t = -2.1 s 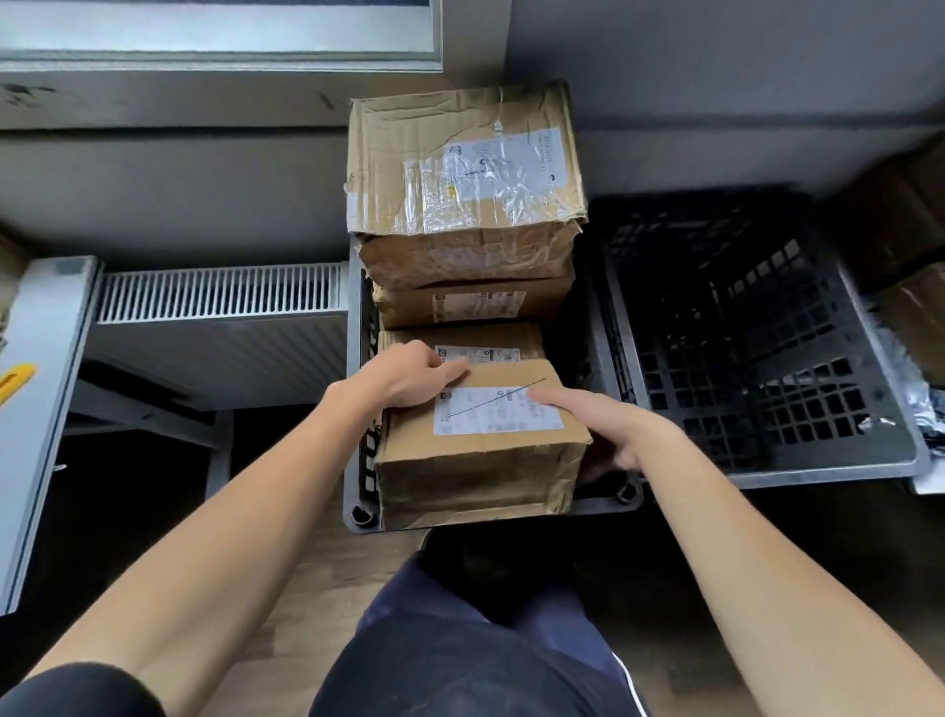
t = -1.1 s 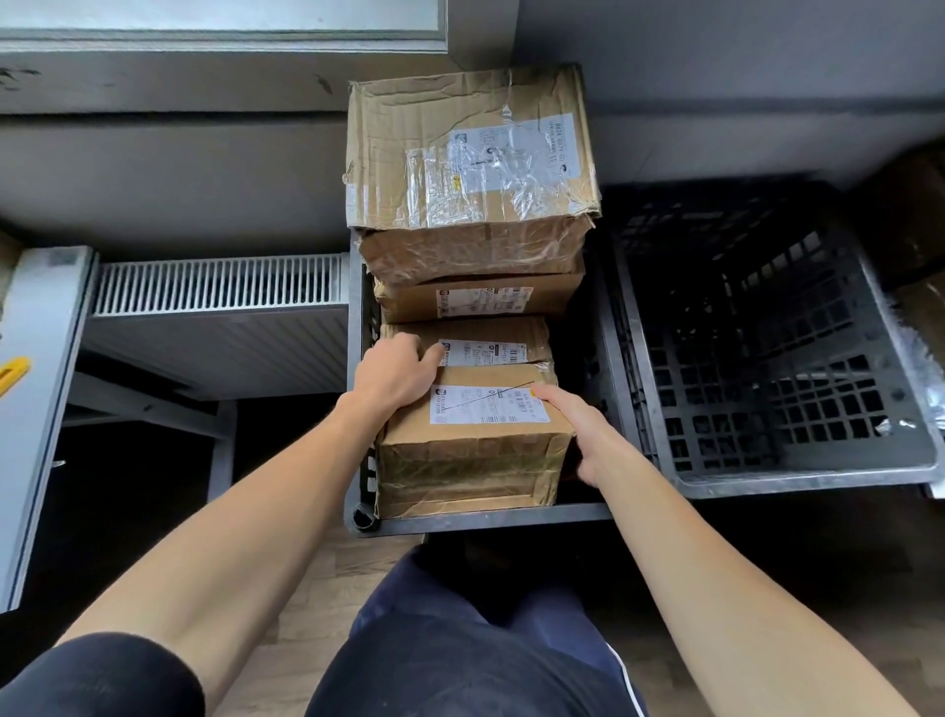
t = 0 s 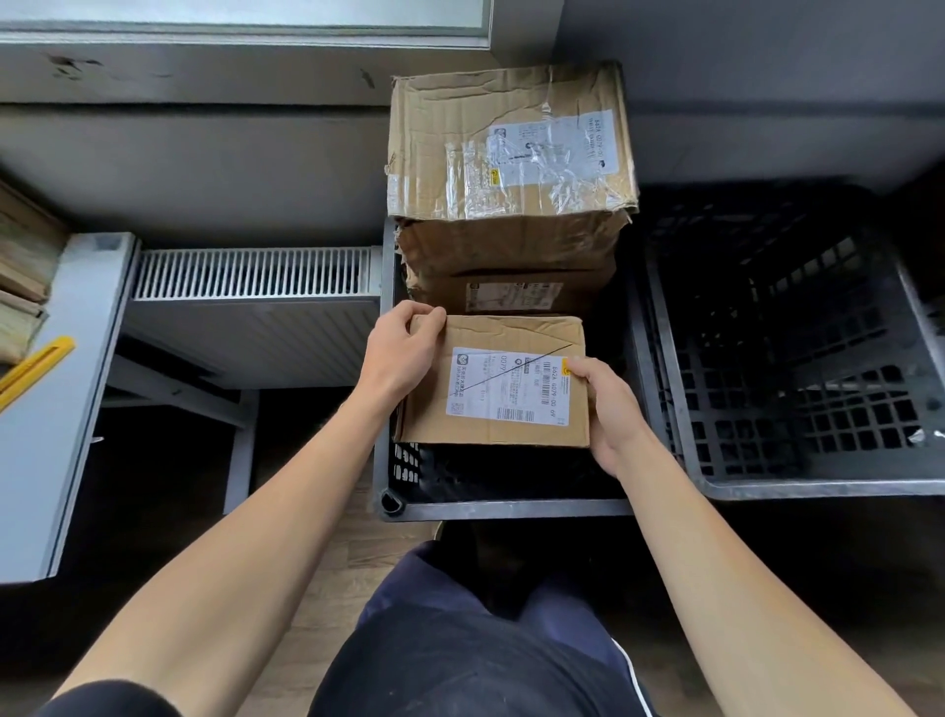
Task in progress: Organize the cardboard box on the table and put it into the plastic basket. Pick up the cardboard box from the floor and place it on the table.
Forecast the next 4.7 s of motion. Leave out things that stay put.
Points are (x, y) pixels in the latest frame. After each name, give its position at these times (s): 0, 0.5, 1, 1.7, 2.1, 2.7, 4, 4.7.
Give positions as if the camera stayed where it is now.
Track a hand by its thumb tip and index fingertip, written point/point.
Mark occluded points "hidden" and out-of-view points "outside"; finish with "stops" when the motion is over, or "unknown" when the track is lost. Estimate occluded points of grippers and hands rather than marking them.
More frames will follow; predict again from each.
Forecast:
cardboard box with slashed white label and yellow sticker: (495, 380) (499, 380) (485, 337) (455, 342) (455, 342) hidden hidden hidden
left hand: (438, 306)/(441, 313) (441, 309)/(437, 308) (441, 322)/(409, 281) (759, 353)/(761, 332) outside outside outside outside
right hand: (564, 361)/(553, 366) (570, 361)/(554, 367) (533, 337)/(530, 332) (825, 364)/(801, 346) outside outside outside outside

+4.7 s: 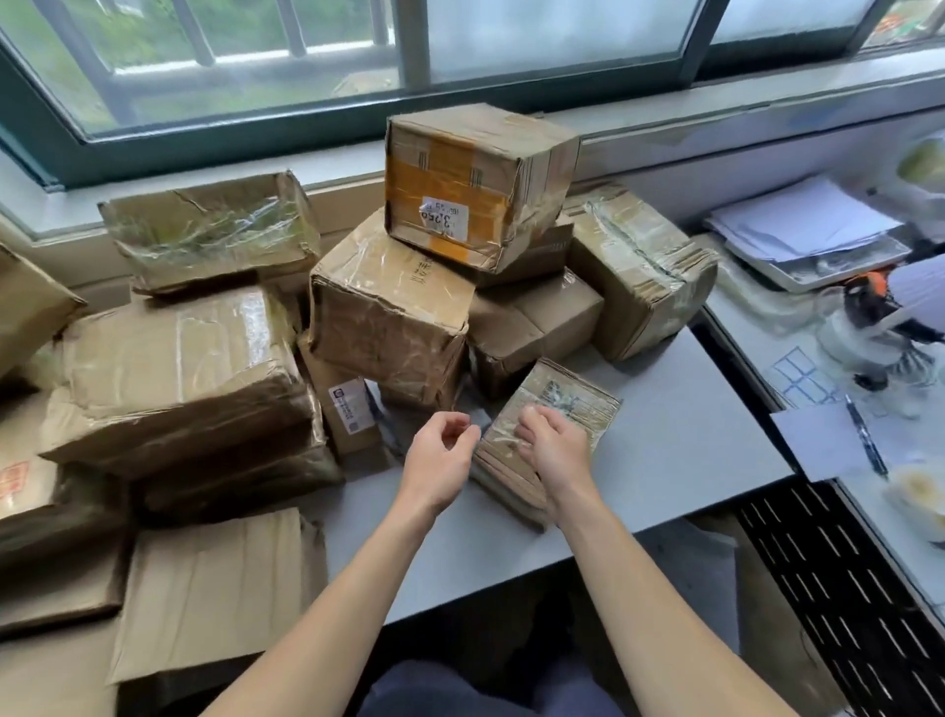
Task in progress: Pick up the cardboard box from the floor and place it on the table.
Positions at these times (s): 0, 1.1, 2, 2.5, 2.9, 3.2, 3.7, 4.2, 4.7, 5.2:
taped cardboard box with MAKEUP print and blue-white label: (546, 436) (461, 519) (445, 511) (454, 525) (416, 498) (433, 505) (453, 489) (468, 509) (478, 489) (504, 506)
left hand: (474, 427)/(471, 420) (381, 521)/(391, 519) (341, 478)/(360, 497) (366, 533)/(401, 537) (351, 482)/(331, 473) (335, 515)/(354, 509) (376, 496)/(394, 512) (365, 533)/(380, 530) (390, 497)/(379, 490) (422, 502)/(457, 514)
right hand: (524, 408)/(519, 407) (513, 495)/(533, 489) (518, 457)/(524, 473) (515, 502)/(516, 484) (493, 496)/(478, 504) (481, 459)/(456, 471) (489, 466)/(470, 477) (536, 473)/(517, 483) (552, 490)/(540, 496) (542, 522)/(533, 525)

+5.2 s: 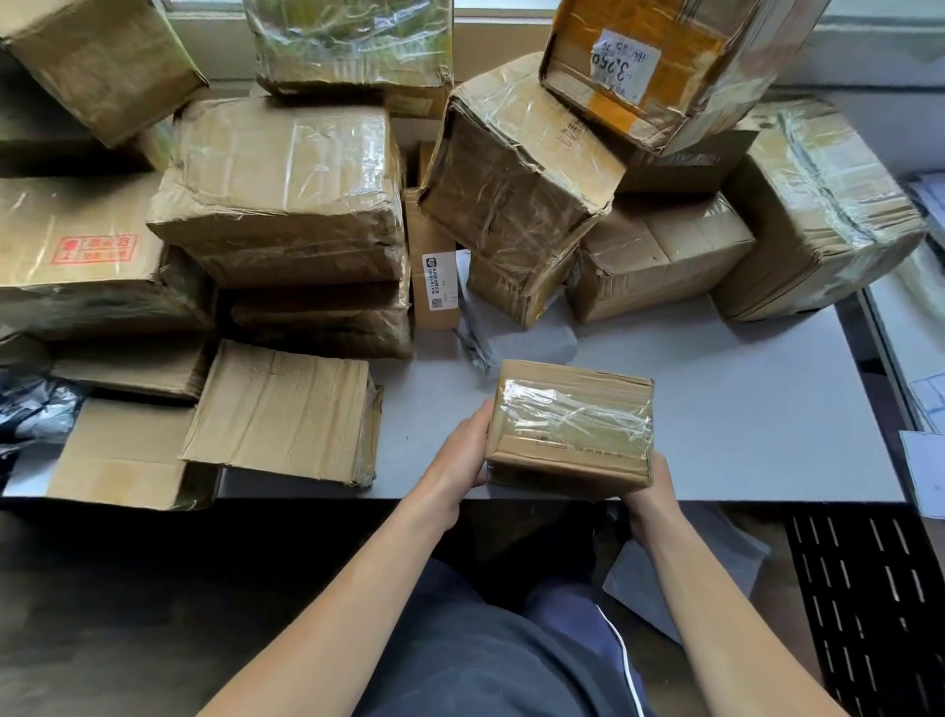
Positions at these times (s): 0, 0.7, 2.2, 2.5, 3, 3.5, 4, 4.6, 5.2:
taped cardboard box with MAKEUP print and blue-white label: (570, 429) (558, 462) (497, 454) (496, 450) (497, 448) (494, 444) (497, 452) (378, 533) outside
left hand: (492, 394)/(523, 417) (535, 432)/(516, 418) (446, 411)/(431, 394) (444, 413)/(436, 395) (445, 410)/(436, 394) (448, 402)/(438, 386) (462, 386)/(455, 379) (260, 482)/(287, 434) outside
right hand: (604, 457)/(596, 455) (605, 445)/(598, 437) (537, 422)/(522, 417) (537, 424)/(523, 426) (535, 420)/(520, 420) (531, 409)/(516, 402) (528, 415)/(515, 412) (418, 452)/(390, 439) outside

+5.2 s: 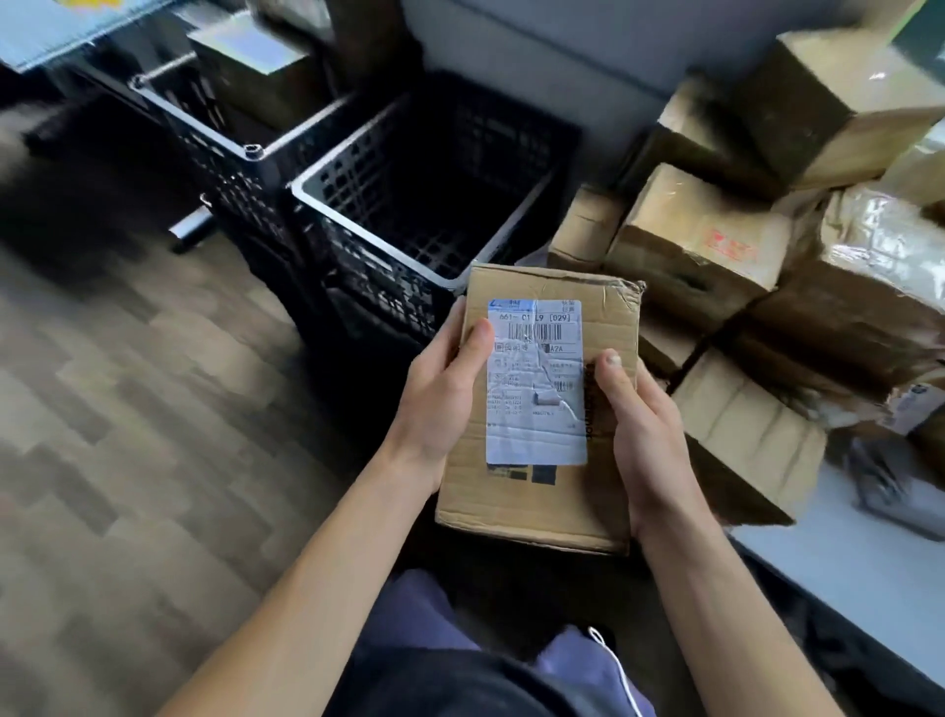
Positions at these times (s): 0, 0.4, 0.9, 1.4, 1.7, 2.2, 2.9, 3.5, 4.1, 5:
taped cardboard box with MAKEUP print and blue-white label: (542, 407) (328, 294) (184, 161) (165, 96) (166, 102) (202, 69) (210, 82) (203, 72) (207, 76) outside
left hand: (493, 323)/(508, 302) (259, 219)/(286, 200) (129, 93)/(153, 95) (144, 32)/(169, 42) (166, 26)/(188, 47) (185, 14)/(191, 42) (197, 22)/(190, 44) (185, 4)/(184, 24) (191, 7)/(187, 30) outside
right hand: (600, 355)/(578, 338) (362, 237)/(351, 234) (200, 103)/(199, 108) (188, 48)/(198, 56) (193, 47)/(226, 80) (198, 44)/(224, 85) (214, 51)/(247, 75) (211, 52)/(254, 72) (222, 52)/(251, 74) outside

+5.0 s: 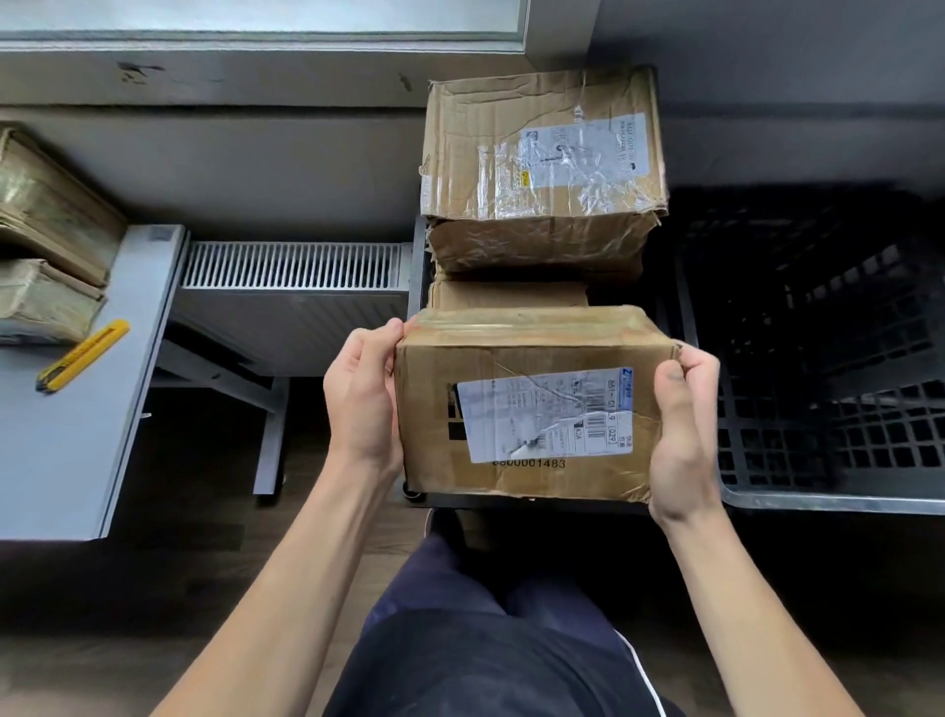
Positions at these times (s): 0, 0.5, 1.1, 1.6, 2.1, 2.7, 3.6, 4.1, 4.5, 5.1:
taped cardboard box with MAKEUP print and blue-white label: (532, 407) (529, 392) (516, 437) (519, 458) (523, 454) (514, 456) (521, 460) (521, 460) (521, 460) hidden
left hand: (402, 319)/(407, 341) (420, 359)/(421, 312) (432, 390)/(433, 381) (442, 406)/(457, 402) (491, 429)/(465, 426) (530, 429)/(512, 429) (614, 373)/(617, 433) outside/(887, 522) outside outside
right hand: (661, 357)/(649, 350) (643, 369)/(648, 352) (592, 443)/(617, 409) (580, 444)/(581, 413) (564, 456)/(584, 454) (561, 450)/(574, 453) (605, 399)/(580, 410) (753, 553)/(719, 504) outside outside

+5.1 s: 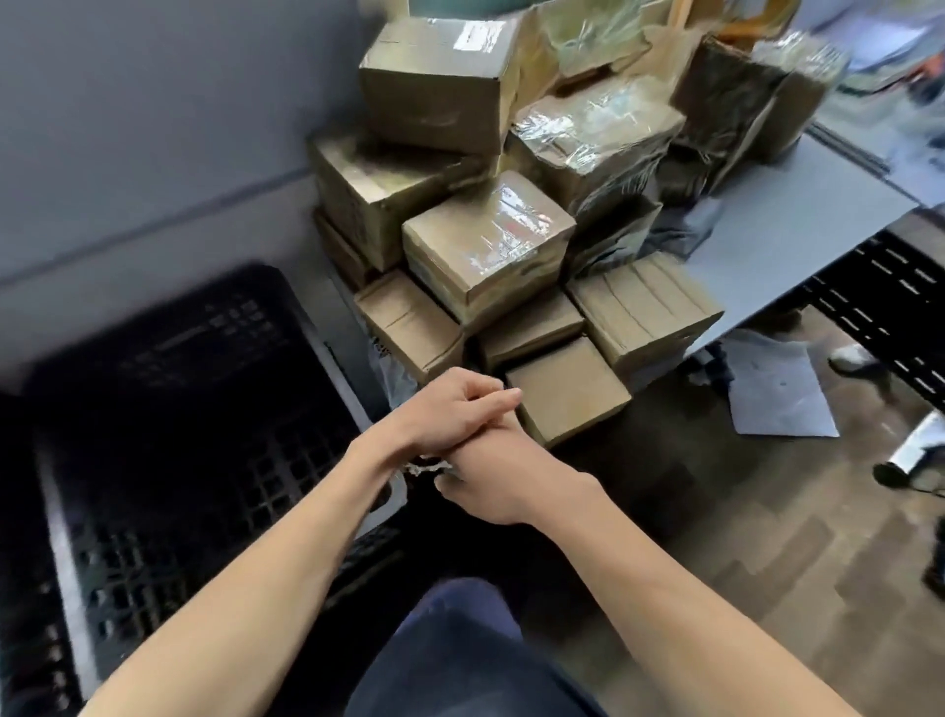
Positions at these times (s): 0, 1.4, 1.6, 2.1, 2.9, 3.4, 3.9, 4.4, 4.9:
small narrow cardboard box with red-marked label: (411, 325) (411, 318) (413, 321) (451, 347) (636, 277) (653, 266) (640, 252) (643, 235) (635, 263)
left hand: (517, 395)/(493, 426) (441, 314)/(426, 332) (433, 331)/(429, 331) (472, 378)/(451, 363) (630, 270)/(598, 263) (621, 258)/(587, 276) (628, 223)/(604, 209) (625, 249)/(595, 274) (602, 265)/(586, 284)
right hand: (438, 462)/(418, 425) (500, 342)/(482, 336) (511, 335)/(492, 331) (563, 326)/(542, 325) (681, 223)/(653, 238) (690, 230)/(673, 235) (672, 233)/(655, 228) (681, 181)/(654, 208) (676, 216)/(660, 226)

